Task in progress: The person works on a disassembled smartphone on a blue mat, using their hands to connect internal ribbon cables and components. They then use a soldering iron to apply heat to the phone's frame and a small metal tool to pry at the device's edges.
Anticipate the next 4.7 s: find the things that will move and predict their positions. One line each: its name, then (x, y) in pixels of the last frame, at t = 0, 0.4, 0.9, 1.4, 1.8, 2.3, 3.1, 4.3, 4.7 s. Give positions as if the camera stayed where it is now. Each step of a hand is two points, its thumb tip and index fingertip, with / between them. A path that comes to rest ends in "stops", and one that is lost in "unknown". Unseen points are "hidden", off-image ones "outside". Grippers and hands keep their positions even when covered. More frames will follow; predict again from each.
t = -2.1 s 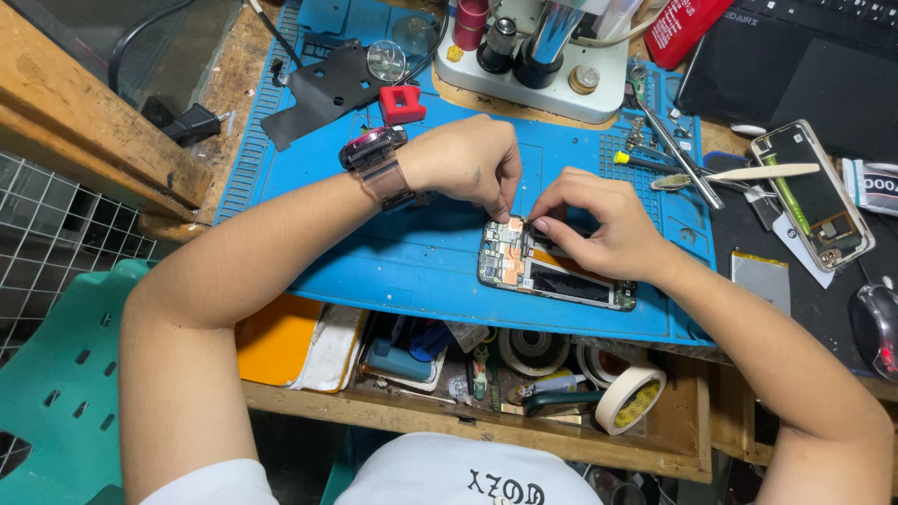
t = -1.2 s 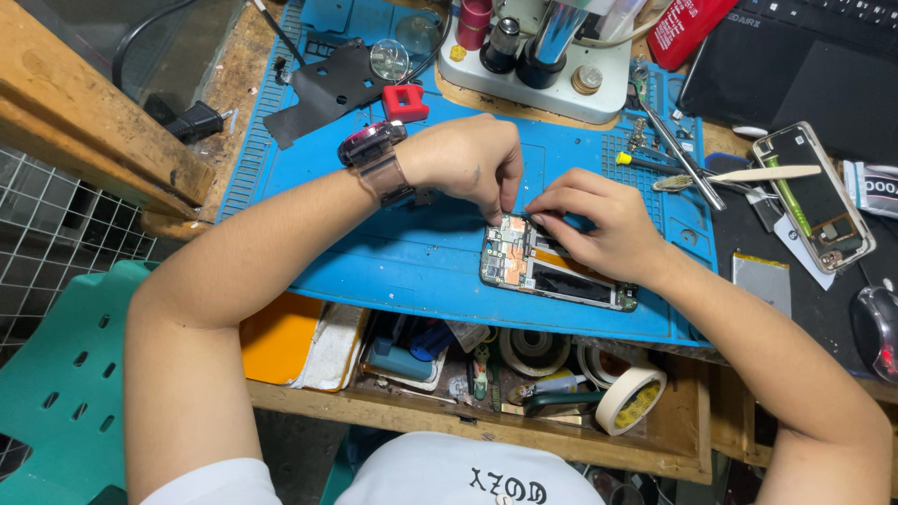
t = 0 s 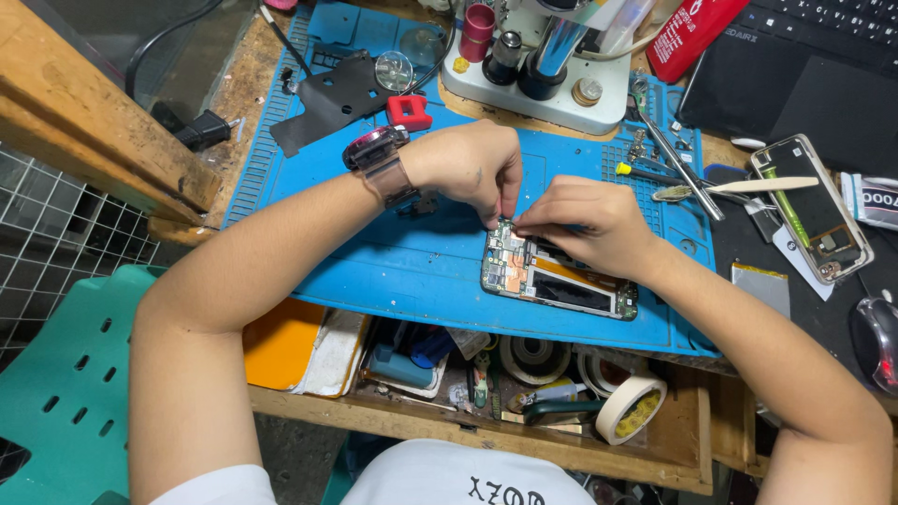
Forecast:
left hand: (486, 226)/(504, 213) (487, 227)/(507, 212) (506, 221)/(503, 213) (504, 225)/(502, 207) (530, 140)/(519, 128) (565, 107)/(550, 85) (499, 186)/(494, 170) (486, 237)/(497, 194) (487, 238)/(502, 190)

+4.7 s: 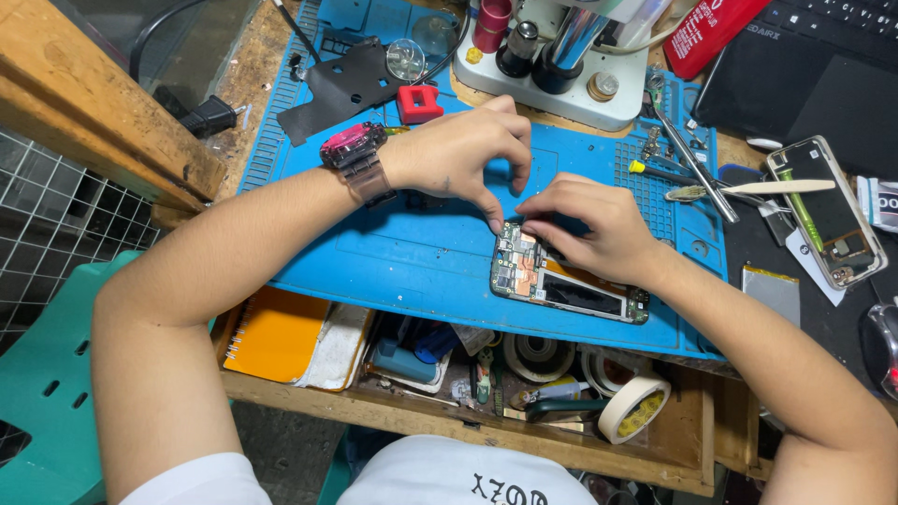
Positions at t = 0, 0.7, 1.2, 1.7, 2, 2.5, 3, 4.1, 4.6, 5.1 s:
left hand: (494, 235)/(511, 185) (496, 233)/(511, 185) (497, 234)/(513, 186) (499, 234)/(513, 185) (499, 233)/(513, 185) (500, 235)/(511, 191) (494, 233)/(516, 221) stops
right hand: (528, 230)/(524, 212) (530, 227)/(526, 219) (530, 228)/(530, 208) (533, 231)/(529, 214) (532, 231)/(531, 217) (539, 236)/(539, 219) (536, 231)/(536, 216) (533, 232)/(529, 217) (571, 237)/(559, 224) (579, 252)/(555, 232)

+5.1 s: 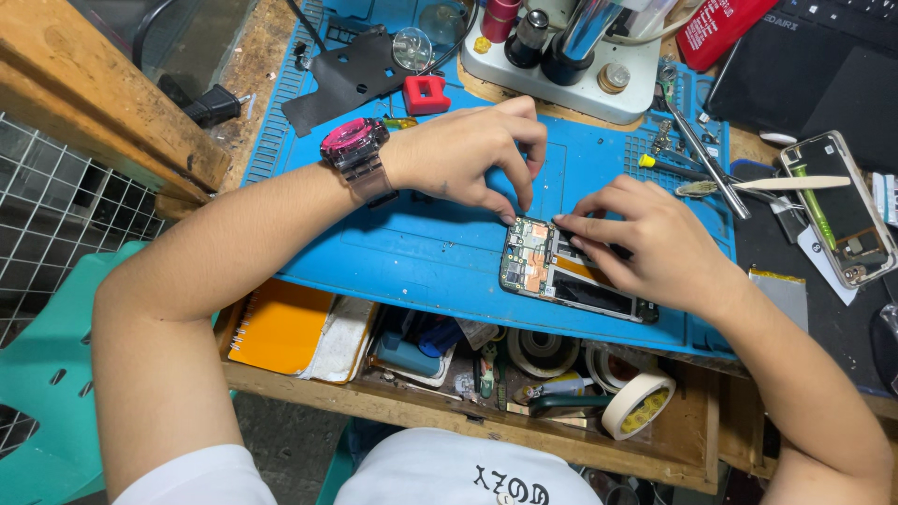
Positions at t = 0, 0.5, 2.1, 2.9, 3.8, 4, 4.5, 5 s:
right hand: (585, 246)/(562, 225) (576, 257)/(555, 216) (813, 130)/(809, 95) (564, 230)/(551, 214) (564, 234)/(546, 216) stops

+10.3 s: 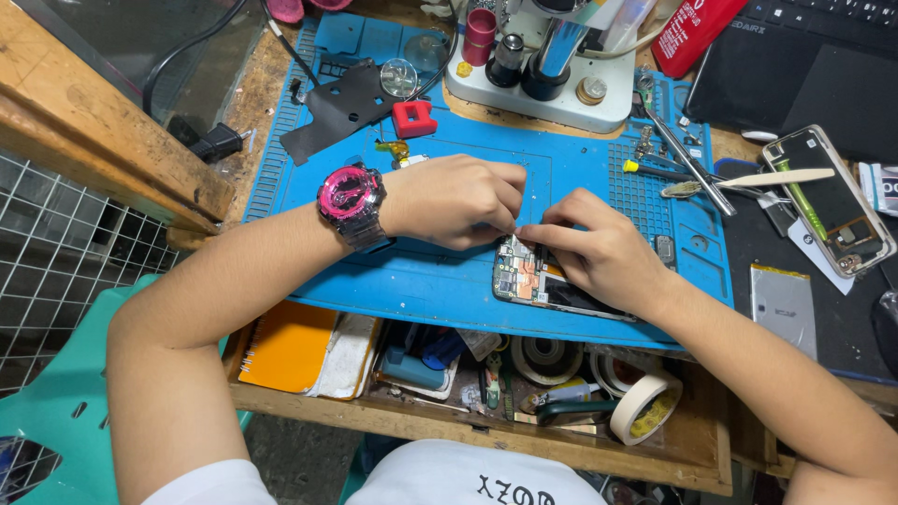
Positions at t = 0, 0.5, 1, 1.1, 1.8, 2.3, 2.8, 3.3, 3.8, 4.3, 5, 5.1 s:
left hand: (494, 240)/(502, 236) (496, 243)/(488, 236) (488, 239)/(492, 236) (489, 239)/(493, 234) (489, 233)/(493, 231) (488, 242)/(497, 239) (494, 244)/(487, 239) (491, 242)/(491, 239) (496, 245)/(496, 241) (503, 236)/(542, 229) (494, 240)/(533, 239) (492, 240)/(535, 240)
right hand: (547, 251)/(522, 234) (551, 251)/(523, 235) (544, 252)/(520, 234) (544, 252)/(520, 235) (550, 246)/(522, 232) (546, 250)/(521, 233) (545, 260)/(525, 239) (546, 251)/(523, 234) (549, 250)/(522, 235) (615, 214)/(599, 198) (588, 253)/(559, 233) (587, 254)/(559, 234)

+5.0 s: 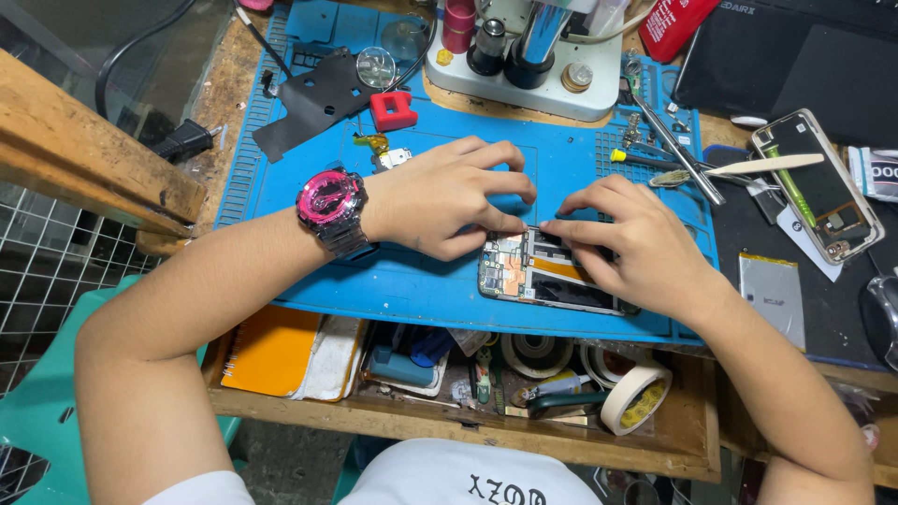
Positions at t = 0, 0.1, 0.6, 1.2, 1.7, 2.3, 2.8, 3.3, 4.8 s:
left hand: (484, 238)/(524, 237) (482, 238)/(525, 237) (480, 236)/(515, 234) (489, 246)/(525, 236) (490, 242)/(521, 233) (484, 245)/(515, 236) (499, 265)/(523, 241) (495, 292)/(522, 234) (495, 295)/(517, 260)
right hand: (579, 249)/(550, 229) (578, 250)/(550, 231) (576, 252)/(551, 235) (574, 250)/(547, 233) (589, 247)/(562, 233) (575, 254)/(555, 235) (559, 264)/(544, 232) (592, 289)/(572, 238) (564, 268)/(531, 256)

